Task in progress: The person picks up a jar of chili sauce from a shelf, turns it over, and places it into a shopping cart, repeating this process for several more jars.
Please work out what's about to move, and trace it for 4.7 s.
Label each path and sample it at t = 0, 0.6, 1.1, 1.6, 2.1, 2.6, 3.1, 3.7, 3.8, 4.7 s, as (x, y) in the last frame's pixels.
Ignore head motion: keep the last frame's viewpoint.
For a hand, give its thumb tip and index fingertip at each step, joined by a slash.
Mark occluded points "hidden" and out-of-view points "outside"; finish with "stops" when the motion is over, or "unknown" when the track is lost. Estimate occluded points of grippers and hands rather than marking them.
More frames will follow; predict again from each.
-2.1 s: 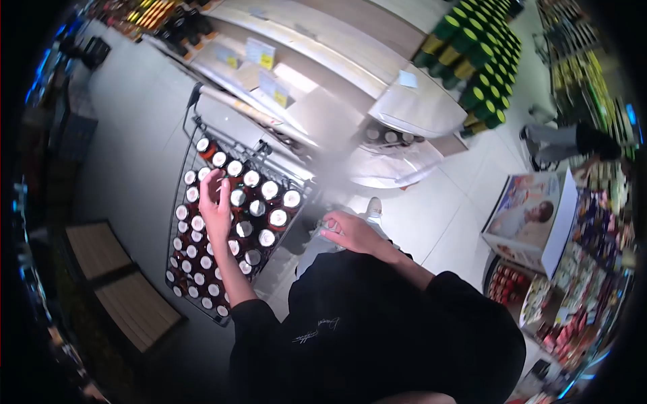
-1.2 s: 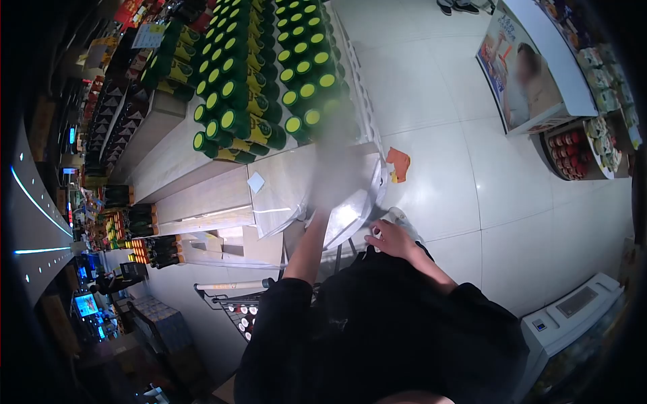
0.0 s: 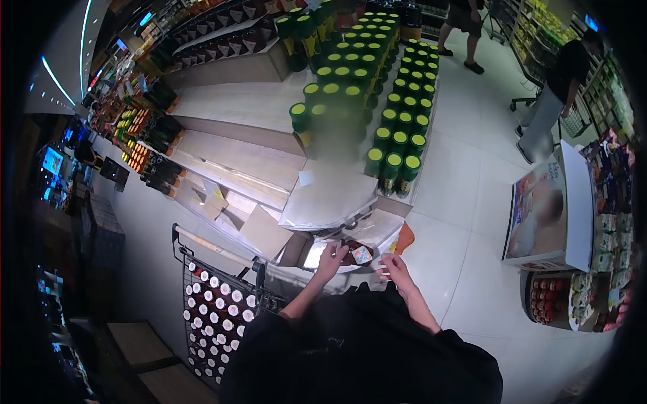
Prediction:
chili sauce jar with white lid: (357, 252) (320, 241) (302, 249) (309, 246) (310, 251) (322, 251) (294, 267) (219, 321) (215, 324) (184, 315)
left hand: (345, 245)/(342, 245) (299, 222)/(309, 209) (290, 224)/(296, 207) (295, 226)/(300, 206) (297, 228)/(299, 205) (285, 226)/(307, 213) (263, 251)/(290, 246) (203, 319)/(204, 312) (201, 322)/(202, 316) (176, 315)/(175, 312)
right hand: (384, 256)/(381, 257) (338, 241)/(305, 254) (319, 249)/(287, 261) (331, 246)/(293, 261) (332, 252)/(296, 263) (311, 276)/(330, 250) (290, 293)/(301, 262) (226, 331)/(220, 312) (218, 333)/(213, 314) (183, 317)/(180, 305)

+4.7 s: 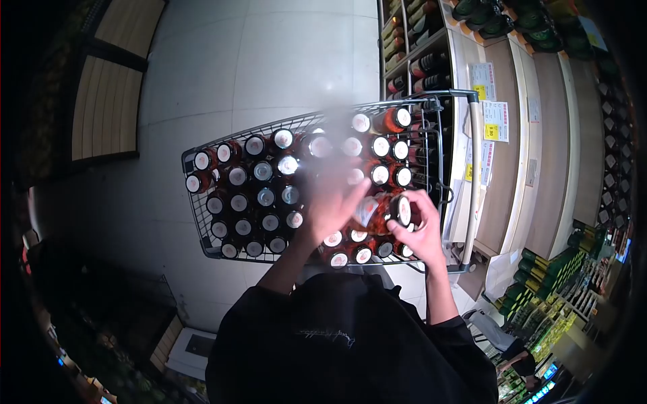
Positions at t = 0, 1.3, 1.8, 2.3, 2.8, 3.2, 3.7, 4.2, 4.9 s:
chili sauce jar with white lid: (384, 213) (326, 125) stops
chili sauce jar with white lid: (320, 147) (299, 161) (302, 157) (305, 154) (306, 153) (306, 152) (313, 155) stops
left hand: (365, 188)/(358, 166) (308, 169)/(298, 135) (312, 167)/(304, 133) (316, 166)/(307, 133) (311, 157)/(304, 135) (286, 144)/(293, 141) (301, 141)/(297, 142) (299, 137)/(296, 137) (332, 120)/(312, 122)
right hand: (389, 223)/(399, 197) (332, 139)/(332, 114) (322, 141)/(333, 117) (333, 144)/(339, 115) (366, 147)/(374, 131) (406, 210)/(412, 201) (477, 241)/(485, 239) (462, 238)/(471, 234) (461, 236)/(469, 235)

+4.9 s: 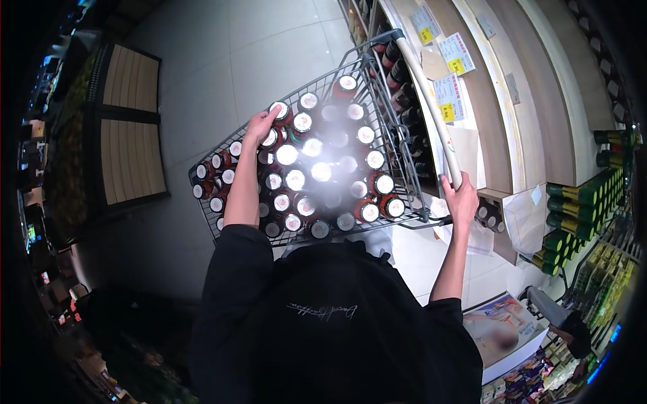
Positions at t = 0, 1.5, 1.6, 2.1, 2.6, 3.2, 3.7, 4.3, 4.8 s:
left hand: (280, 107)/(273, 116) (242, 110)/(264, 117) (243, 109)/(264, 116) (296, 97)/(302, 82) (295, 104)/(316, 92) (296, 104)/(318, 93) (294, 106)/(318, 94) (295, 104)/(317, 92) (274, 125)/(274, 103)

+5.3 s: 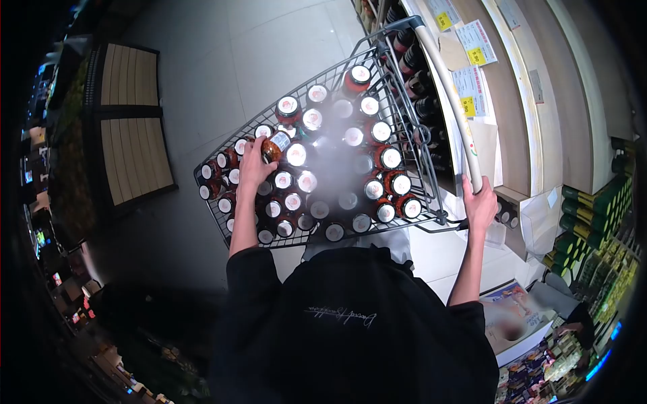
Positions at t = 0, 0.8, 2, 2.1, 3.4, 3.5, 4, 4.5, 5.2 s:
chili sauce jar with white lid: (275, 146) (275, 138) (268, 144) (269, 143) (284, 125) (286, 121) (274, 131) (266, 144) (267, 150)
left hand: (276, 165)/(264, 137) (279, 149)/(267, 128) (283, 142)/(261, 134) (282, 142)/(261, 133) (291, 136)/(285, 108) (293, 133)/(285, 108) (284, 140)/(269, 116) (275, 150)/(259, 130) (280, 153)/(261, 136)

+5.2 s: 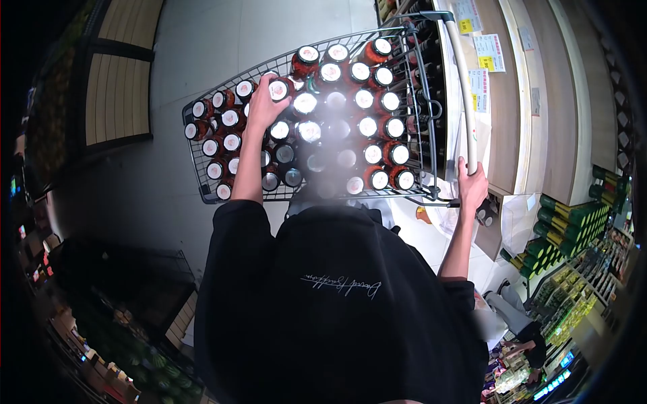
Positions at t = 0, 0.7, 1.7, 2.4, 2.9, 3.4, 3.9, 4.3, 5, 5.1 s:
chili sauce jar with white lid: (279, 91) (278, 90) (365, 38) (364, 44) (386, 34) (401, 34) (397, 35) (407, 88) (388, 166) (386, 170)
left hand: (289, 98)/(274, 77) (294, 94)/(270, 79) (375, 48)/(357, 26) (373, 49)/(354, 29) (395, 46)/(387, 23) (408, 48)/(401, 17) (402, 52)/(394, 22) (412, 106)/(404, 76) (367, 94)/(366, 81) (343, 63)/(353, 51)
right hand: (462, 158)/(472, 166) (462, 159)/(472, 169) (465, 161)/(473, 171) (464, 161)/(473, 171) (464, 162)/(473, 171) (464, 162)/(473, 171) (465, 161)/(474, 171) (464, 158)/(479, 157) (409, 155)/(396, 148) (405, 157)/(392, 153)

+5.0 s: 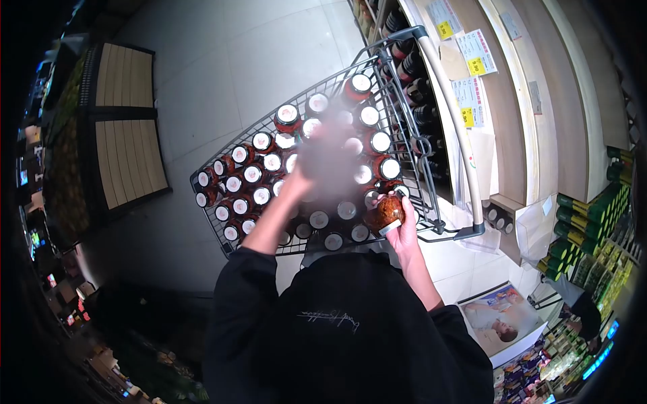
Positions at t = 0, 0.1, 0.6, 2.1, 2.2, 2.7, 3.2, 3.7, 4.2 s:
chili sauce jar with white lid: (287, 118) (287, 118) hidden hidden hidden hidden (291, 120) (290, 117) (299, 104)
chili sauce jar with white lid: (385, 214) (385, 216) (370, 176) (355, 144) (356, 144) (351, 146) (351, 143) (324, 153) (326, 153)
chili sauce jar with white lid: (317, 104) (318, 104) (322, 104) (341, 93) stops
left hand: (347, 152)/(345, 136) (320, 118)/(327, 103) (312, 101)/(325, 96) (322, 97)/(346, 80) (322, 97)/(344, 81) (324, 97)/(345, 82) (280, 125)/(300, 105) (280, 124)/(299, 104) (289, 112)/(312, 93)
right hand: (404, 198)/(391, 193) (402, 200)/(389, 197) (363, 177)/(362, 155) (340, 153)/(342, 131) (341, 153)/(342, 133) (340, 159)/(341, 131) (341, 154)/(340, 131) (316, 167)/(316, 131) (316, 171)/(316, 130)

